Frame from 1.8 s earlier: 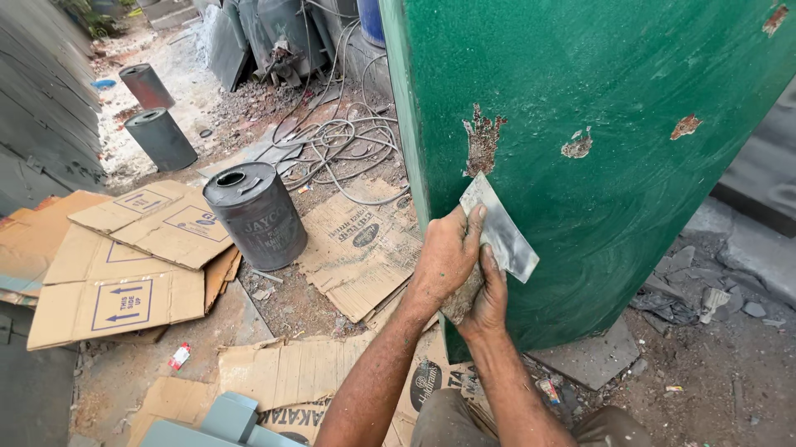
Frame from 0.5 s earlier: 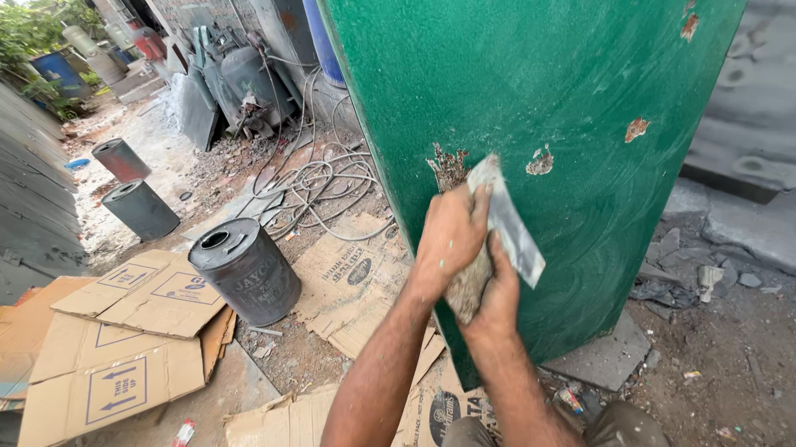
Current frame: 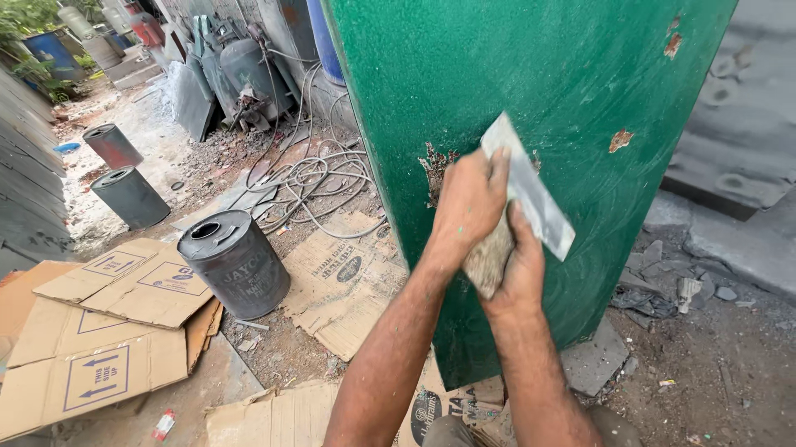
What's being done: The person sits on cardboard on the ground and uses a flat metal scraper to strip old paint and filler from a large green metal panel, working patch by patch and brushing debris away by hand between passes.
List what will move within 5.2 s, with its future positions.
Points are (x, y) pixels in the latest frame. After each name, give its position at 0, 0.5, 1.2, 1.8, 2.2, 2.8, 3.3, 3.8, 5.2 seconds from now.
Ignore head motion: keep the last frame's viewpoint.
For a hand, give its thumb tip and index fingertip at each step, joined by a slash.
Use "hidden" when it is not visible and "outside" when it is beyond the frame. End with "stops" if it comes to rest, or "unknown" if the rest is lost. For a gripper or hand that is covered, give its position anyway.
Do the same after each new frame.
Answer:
flat T-shaped metal scraper: (514, 202) (516, 218) (526, 236) (545, 221) (555, 181) (537, 166) (532, 205) (528, 137) (438, 183)
left hand: (503, 156)/(493, 177) (488, 172)/(488, 190) (492, 208)/(499, 229) (506, 185)/(513, 195) (511, 173)/(517, 187) (492, 160)/(500, 184) (496, 151)/(494, 184) (502, 116)/(504, 137) (449, 195)/(463, 190)
right hand: (512, 216)/(490, 199) (512, 216)/(508, 198) (522, 243)/(515, 230) (544, 218)/(542, 205) (550, 199)/(546, 186) (535, 192)/(529, 182) (525, 189)/(523, 168) (540, 174)/(524, 161) (489, 207)/(487, 192)

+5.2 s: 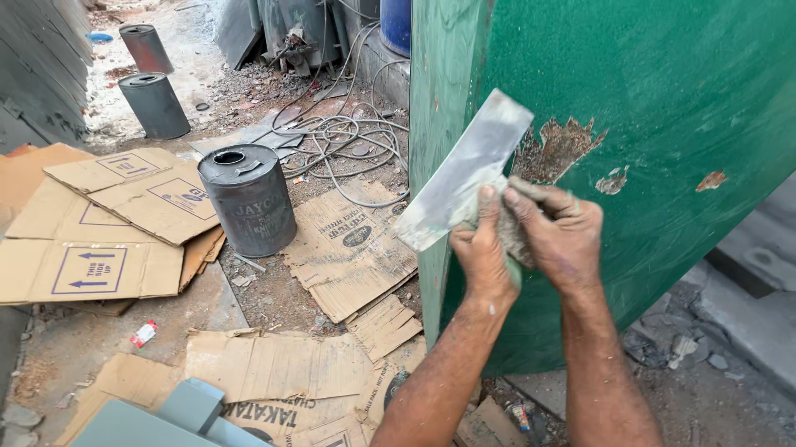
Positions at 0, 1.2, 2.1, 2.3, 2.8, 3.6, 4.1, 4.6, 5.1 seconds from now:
flat T-shaped metal scraper: (483, 186) (483, 262) (505, 261) (501, 257) (516, 234) (572, 250) (581, 259) (595, 246) (598, 266)
left hand: (492, 200)/(506, 201) (492, 249)/(465, 266) (518, 239)/(494, 255) (511, 228)/(485, 245) (526, 207)/(500, 220) (560, 231)/(546, 252) (584, 220)/(567, 237) (578, 232)/(557, 252) (586, 227)/(580, 236)
right hand: (525, 225)/(527, 210) (485, 293)/(464, 272) (500, 280)/(480, 255) (486, 271)/(465, 250) (515, 262)/(496, 240) (567, 265)/(557, 252) (582, 260)/(573, 246) (588, 259)/(580, 246) (592, 259)/(593, 247)

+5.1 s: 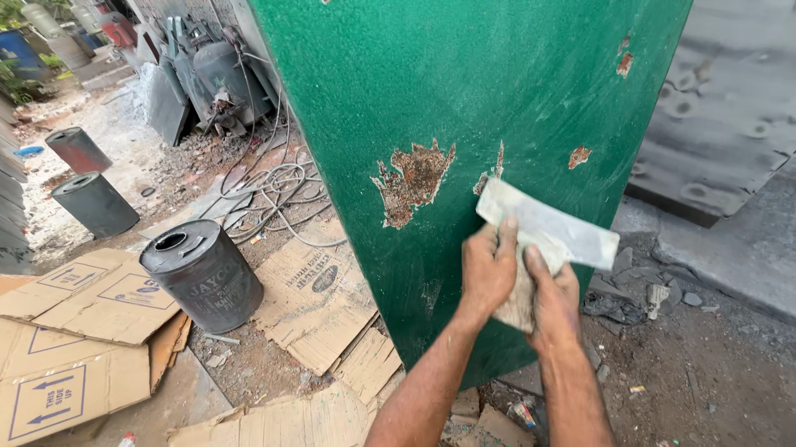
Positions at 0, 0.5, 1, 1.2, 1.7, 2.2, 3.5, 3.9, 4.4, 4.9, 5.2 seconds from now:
flat T-shaped metal scraper: (539, 242) (543, 223) (551, 236) (551, 250) (539, 214) (508, 258) (554, 268) (521, 256) (551, 252) (524, 194) (504, 196)
left hand: (513, 211)/(514, 219) (511, 202)/(516, 214) (518, 218)/(521, 237) (523, 226)/(517, 256) (516, 204)/(504, 231) (506, 211)/(495, 232) (532, 345)/(552, 356) (518, 349)/(505, 361) (560, 296)/(589, 263) (558, 204)/(559, 179) (548, 212)/(528, 169)
right hand: (530, 237)/(532, 225) (536, 236)/(538, 220) (539, 247)/(541, 233) (545, 248)/(545, 236) (532, 245)/(526, 231) (510, 256)/(499, 242) (599, 297)/(605, 291) (581, 275)/(582, 273) (601, 258)/(614, 258) (587, 198)/(602, 195) (554, 182)/(572, 178)

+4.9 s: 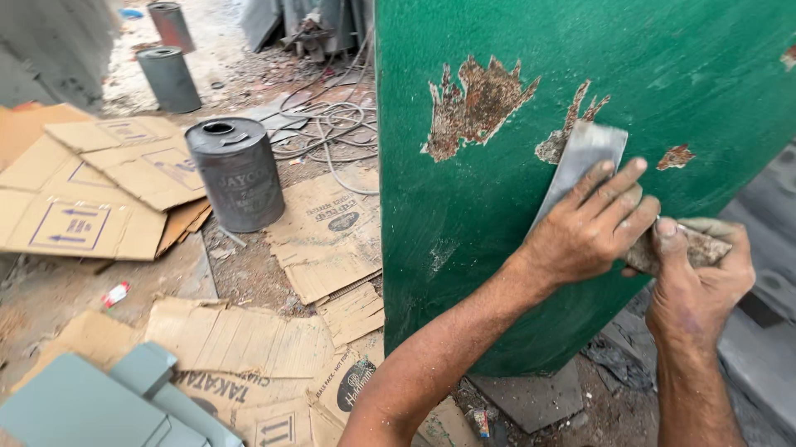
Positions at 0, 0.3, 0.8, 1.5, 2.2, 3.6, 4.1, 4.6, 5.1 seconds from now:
flat T-shaped metal scraper: (595, 199) (573, 191) (507, 166) (584, 186) (554, 186) (567, 206) (568, 188) (492, 177) (530, 245)
left hand: (627, 222)/(643, 195) (613, 227)/(614, 171) (576, 193)/(570, 135) (613, 221)/(624, 158) (579, 209)/(598, 162) (593, 226)/(615, 190) (586, 241)/(614, 194) (524, 211)/(538, 167) (495, 245)/(535, 227)
right hand: (666, 227)/(683, 231) (638, 195)/(660, 199) (580, 170)/(602, 173) (654, 195)/(665, 196) (623, 199)/(642, 201) (626, 209)/(644, 212) (626, 212)/(642, 218) (559, 203)/(567, 205) (518, 291)/(507, 277)

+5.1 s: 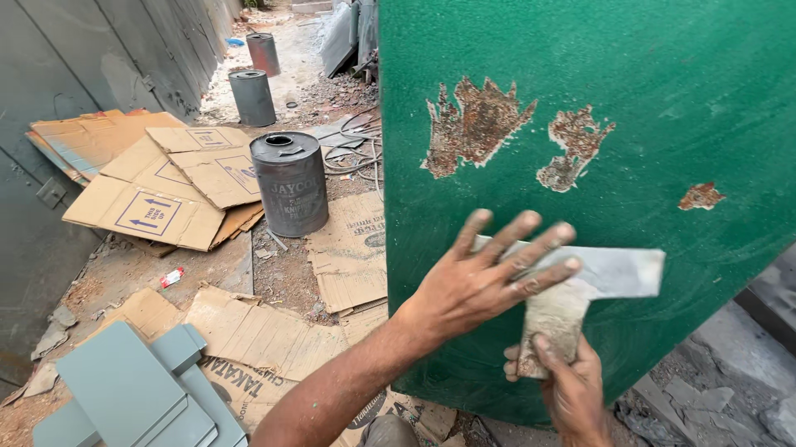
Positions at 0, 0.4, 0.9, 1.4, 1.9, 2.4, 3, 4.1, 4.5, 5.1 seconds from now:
flat T-shaped metal scraper: (563, 288) (557, 289) (542, 326) outside (527, 437) (516, 331) (503, 294) (519, 314) (507, 307) (531, 298)
left hand: (518, 282)/(560, 266) (451, 216)/(429, 173) (434, 244)/(420, 202) (512, 278)/(532, 247) (506, 152)/(512, 108) (497, 287)/(494, 281) (514, 258)/(491, 276) (517, 280)/(495, 304) (506, 270)/(487, 295) (520, 263)/(506, 288)
right hand: (543, 336)/(534, 319) (546, 326)/(544, 305) (519, 365)/(521, 356) outside outside/(505, 444) (490, 355)/(505, 338) (480, 315)/(489, 299) (495, 335)/(504, 316) (489, 334)/(498, 316) (508, 325)/(520, 307)

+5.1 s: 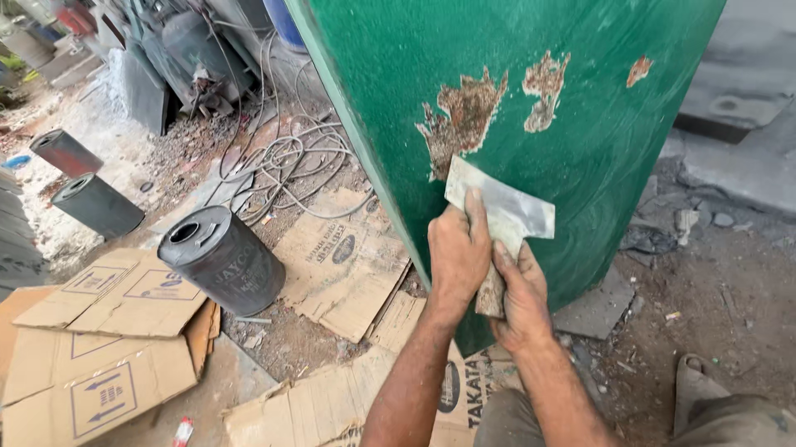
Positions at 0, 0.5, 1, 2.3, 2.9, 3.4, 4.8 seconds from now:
flat T-shaped metal scraper: (500, 219) (553, 149) (584, 163) (532, 184) (522, 164) (522, 121) (546, 171)
left hand: (476, 199)/(476, 224) (531, 122)/(527, 158) (548, 118)/(553, 141) (509, 141)/(502, 177) (494, 120)/(495, 155) (489, 105)/(487, 145) (525, 114)/(526, 148)
right hand: (498, 251)/(494, 230) (548, 201)/(545, 181) (577, 177)/(580, 152) (518, 215)/(520, 191) (522, 181)/(519, 158) (521, 176)/(518, 153) (553, 174)/(552, 154)

